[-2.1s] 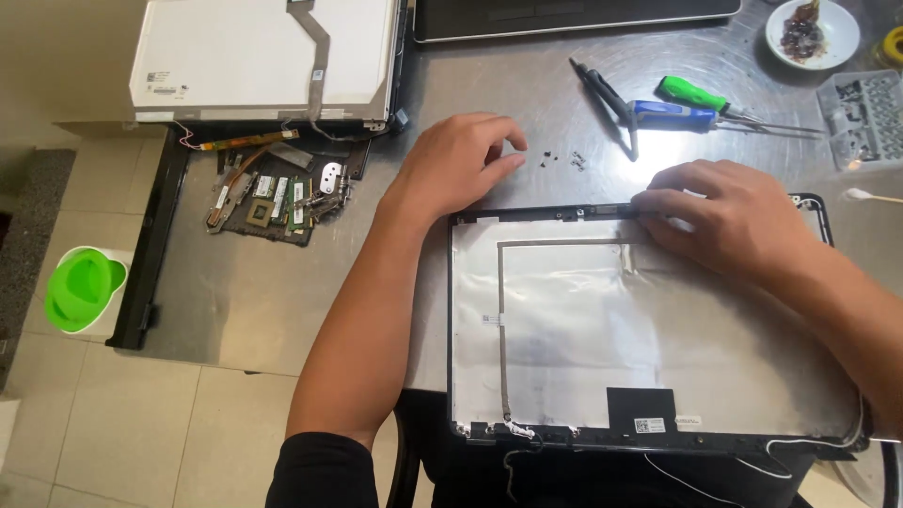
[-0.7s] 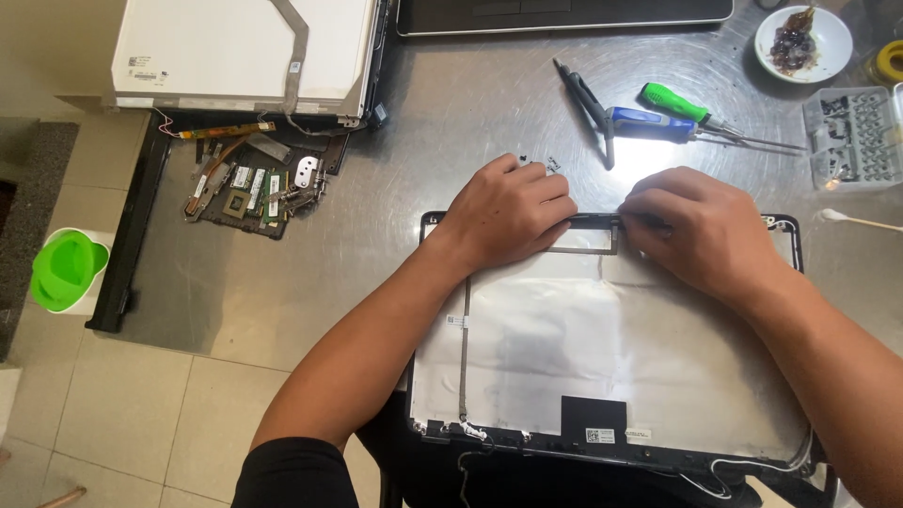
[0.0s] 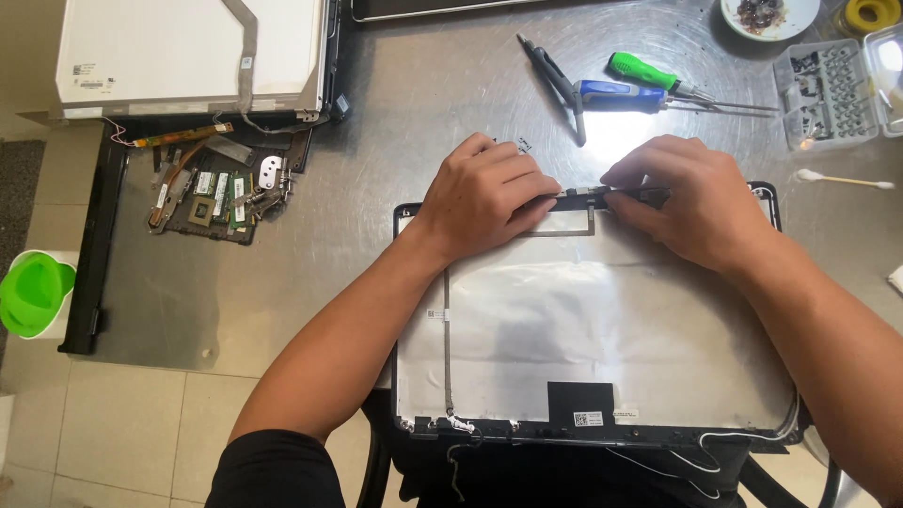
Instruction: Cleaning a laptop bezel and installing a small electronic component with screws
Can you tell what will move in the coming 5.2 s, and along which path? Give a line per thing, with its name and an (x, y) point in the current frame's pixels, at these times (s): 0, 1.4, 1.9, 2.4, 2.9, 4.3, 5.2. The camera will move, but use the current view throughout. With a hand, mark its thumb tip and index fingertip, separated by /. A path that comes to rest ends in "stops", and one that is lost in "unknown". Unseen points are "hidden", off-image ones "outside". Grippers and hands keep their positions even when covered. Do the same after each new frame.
left hand: (552, 188)/(550, 193) (548, 195)/(551, 200) (544, 195)/(545, 201) (544, 197)/(550, 199) (549, 194)/(550, 202) (528, 197)/(528, 205) (530, 197)/(523, 209)

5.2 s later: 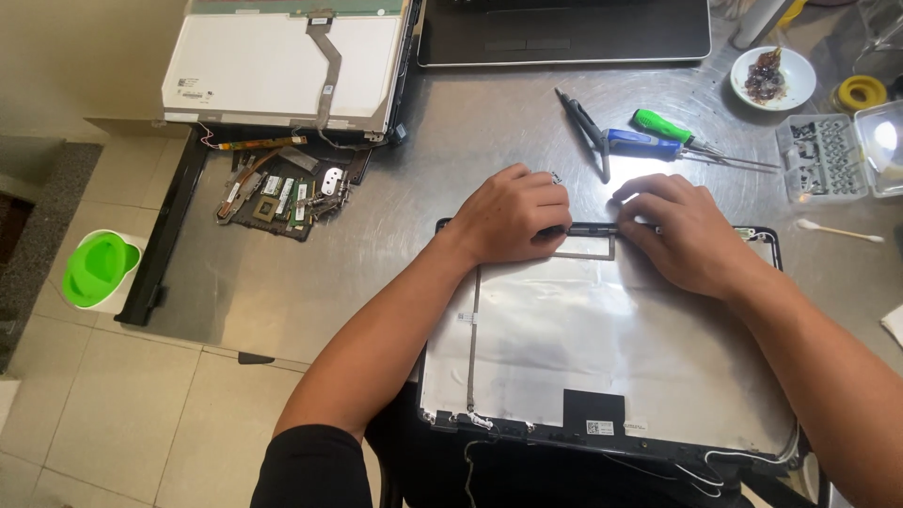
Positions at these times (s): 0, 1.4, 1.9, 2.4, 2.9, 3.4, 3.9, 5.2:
thin webcam circuit board strip: (583, 227) (493, 159) (473, 180) (479, 179) (485, 176) (472, 137) (513, 146) (526, 160)
left hand: (560, 219)/(553, 228) (471, 161)/(466, 133) (440, 173)/(453, 173) (464, 188)/(458, 173) (469, 179)/(468, 172) (476, 153)/(472, 148) (515, 158)/(518, 149) (518, 164)/(518, 150)
right hand: (620, 222)/(621, 223) (593, 193)/(589, 179) (529, 178)/(534, 171) (547, 183)/(544, 171) (533, 174)/(533, 165) (542, 177)/(534, 175) (541, 160)/(542, 149) (594, 147)/(593, 132)

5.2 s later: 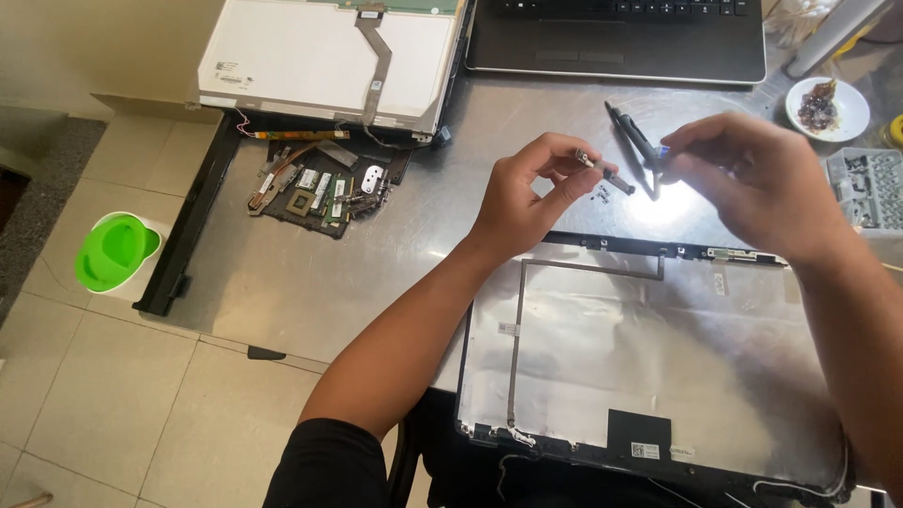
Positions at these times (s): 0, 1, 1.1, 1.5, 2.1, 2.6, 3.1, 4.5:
thin webcam circuit board strip: (605, 172) (643, 203) (647, 203) (649, 193) (651, 205) (633, 240) (643, 236) (643, 245)
left hand: (597, 176)/(596, 161) (640, 206)/(631, 201) (640, 209)/(628, 198) (633, 194)/(622, 187) (621, 202)/(621, 202) (610, 237)/(605, 235) (611, 244)/(610, 238) (618, 242)/(615, 241)
right hand: (668, 164)/(667, 148) (673, 202)/(678, 198) (679, 202)/(683, 199) (673, 199)/(680, 195) (677, 215)/(683, 204) (666, 245)/(667, 239) (681, 245)/(677, 237) (679, 250)/(681, 251)

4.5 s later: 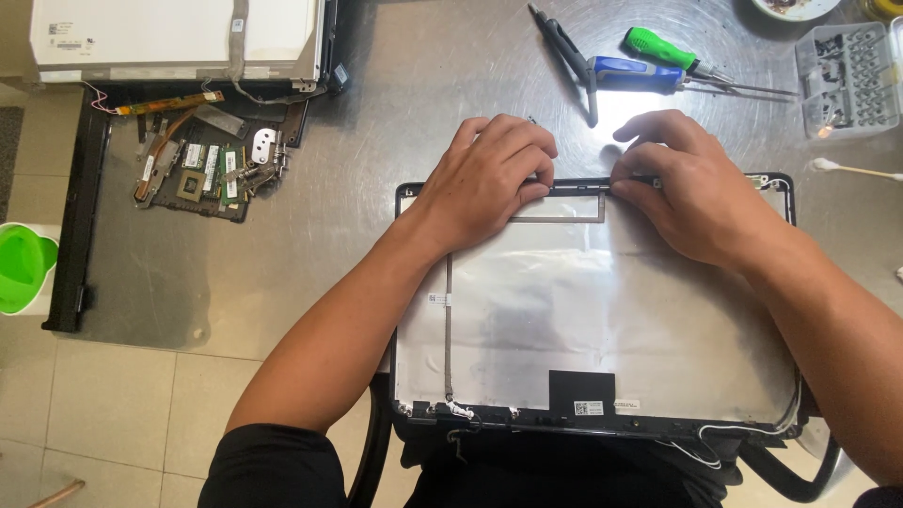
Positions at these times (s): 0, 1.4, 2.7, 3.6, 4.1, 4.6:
left hand: (545, 186)/(540, 186) (577, 194)/(583, 194) (605, 187)/(588, 190) (594, 182)/(591, 188) (541, 201)/(541, 181) (538, 171)/(521, 178)

